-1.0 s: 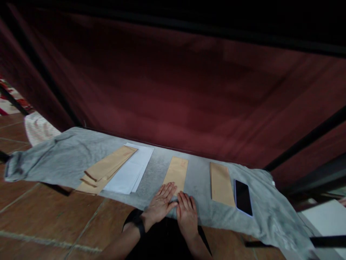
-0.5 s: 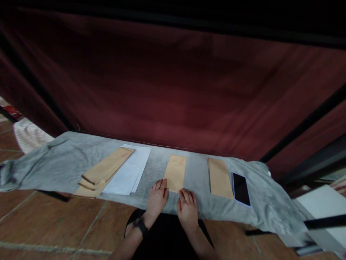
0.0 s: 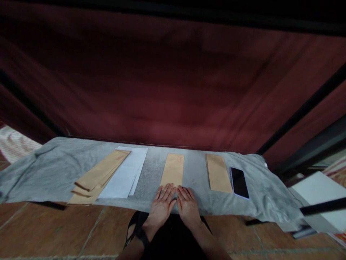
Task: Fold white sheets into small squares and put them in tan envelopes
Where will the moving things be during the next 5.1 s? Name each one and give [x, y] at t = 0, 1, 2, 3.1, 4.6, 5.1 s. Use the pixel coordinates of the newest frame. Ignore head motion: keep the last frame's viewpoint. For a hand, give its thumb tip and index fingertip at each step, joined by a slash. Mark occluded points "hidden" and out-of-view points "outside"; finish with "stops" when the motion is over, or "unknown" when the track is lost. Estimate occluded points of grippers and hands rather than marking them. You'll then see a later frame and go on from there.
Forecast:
right hand: [178, 197]/[175, 189] [178, 173]/[178, 165] [179, 170]/[178, 162] [173, 177]/[171, 169] [180, 200]/[176, 191] [182, 199]/[177, 191]

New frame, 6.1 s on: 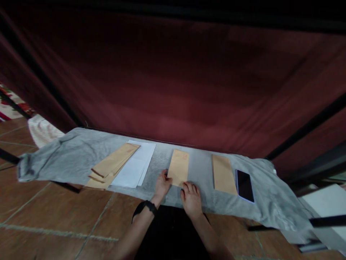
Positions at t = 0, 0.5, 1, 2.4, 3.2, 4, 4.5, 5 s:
tan envelope: [178, 168] [187, 163] [182, 170] stops
left hand: [171, 179]/[171, 171] [183, 178]/[180, 172] [177, 181]/[173, 173] [191, 165]/[191, 159] [183, 193]/[190, 187] [185, 204]/[191, 192] [183, 206]/[191, 192] [183, 204]/[191, 192]
right hand: [183, 191]/[181, 184] [187, 177]/[180, 179] [186, 189]/[182, 191] [189, 198]/[184, 188] [194, 195]/[190, 188] [182, 178]/[180, 170] [180, 163]/[180, 156] [174, 172]/[171, 165]

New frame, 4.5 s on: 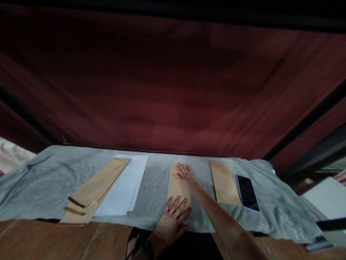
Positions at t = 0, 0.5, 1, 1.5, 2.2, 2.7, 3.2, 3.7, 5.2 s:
left hand: [185, 228]/[192, 211] [184, 227]/[192, 211] [185, 225]/[192, 211] [182, 218]/[188, 208] [190, 182]/[190, 171] [190, 180]/[190, 170] [189, 200]/[192, 189] [186, 221]/[191, 206] [185, 218]/[189, 204]
right hand: [177, 176]/[176, 167] [171, 187]/[167, 180] [181, 182]/[180, 173] [186, 219]/[183, 203] [192, 220]/[185, 211] [192, 220]/[186, 211] [192, 219]/[186, 211] [193, 219]/[186, 211] [191, 221]/[184, 210]

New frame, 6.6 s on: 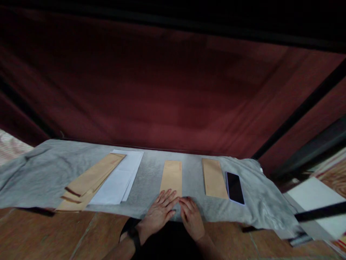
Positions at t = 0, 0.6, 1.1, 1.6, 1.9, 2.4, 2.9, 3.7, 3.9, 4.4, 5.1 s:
left hand: [174, 212]/[181, 200] [176, 218]/[174, 200] [177, 206]/[176, 193] [182, 181]/[182, 171] [182, 183]/[183, 174] [182, 183]/[182, 174] [173, 215]/[179, 201] [171, 218]/[173, 202] [177, 216]/[177, 200] [181, 199]/[182, 187] [185, 185]/[183, 174]

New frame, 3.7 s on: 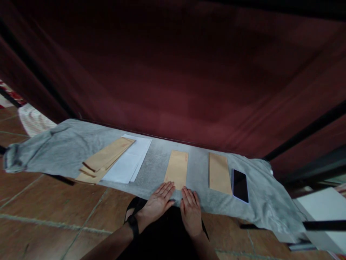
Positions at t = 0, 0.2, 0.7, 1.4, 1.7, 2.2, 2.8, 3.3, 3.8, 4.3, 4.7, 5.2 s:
left hand: [173, 202]/[176, 189] [179, 201]/[180, 187] [185, 187]/[186, 176] [189, 175]/[188, 165] [187, 185]/[189, 174] [183, 206]/[185, 186] [181, 211]/[183, 189] [176, 206]/[179, 188] [175, 199]/[178, 186] [184, 177]/[185, 168] [187, 169]/[187, 160] [187, 173]/[187, 164]

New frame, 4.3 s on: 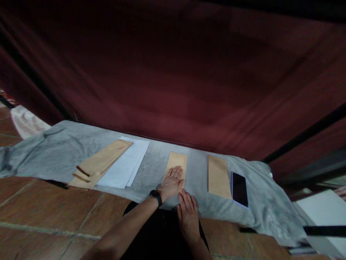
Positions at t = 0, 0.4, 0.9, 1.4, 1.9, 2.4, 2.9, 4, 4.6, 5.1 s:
tan envelope: [175, 170] [175, 170] [175, 170] [175, 170] [175, 171] [178, 160] [177, 172] stops
left hand: [183, 181]/[183, 171] [185, 173]/[185, 163] [186, 177]/[186, 167] [178, 202]/[182, 190] [174, 195]/[181, 189] [178, 176]/[181, 175] [171, 184]/[165, 186] [173, 187]/[177, 179] [187, 168]/[185, 158] [185, 176]/[186, 167]
right hand: [182, 206]/[178, 194] [182, 206]/[178, 194] [182, 206]/[179, 194] [184, 206]/[182, 193] [187, 194]/[184, 189] [189, 190]/[187, 186] [182, 188]/[182, 182] [175, 203]/[173, 192] stops

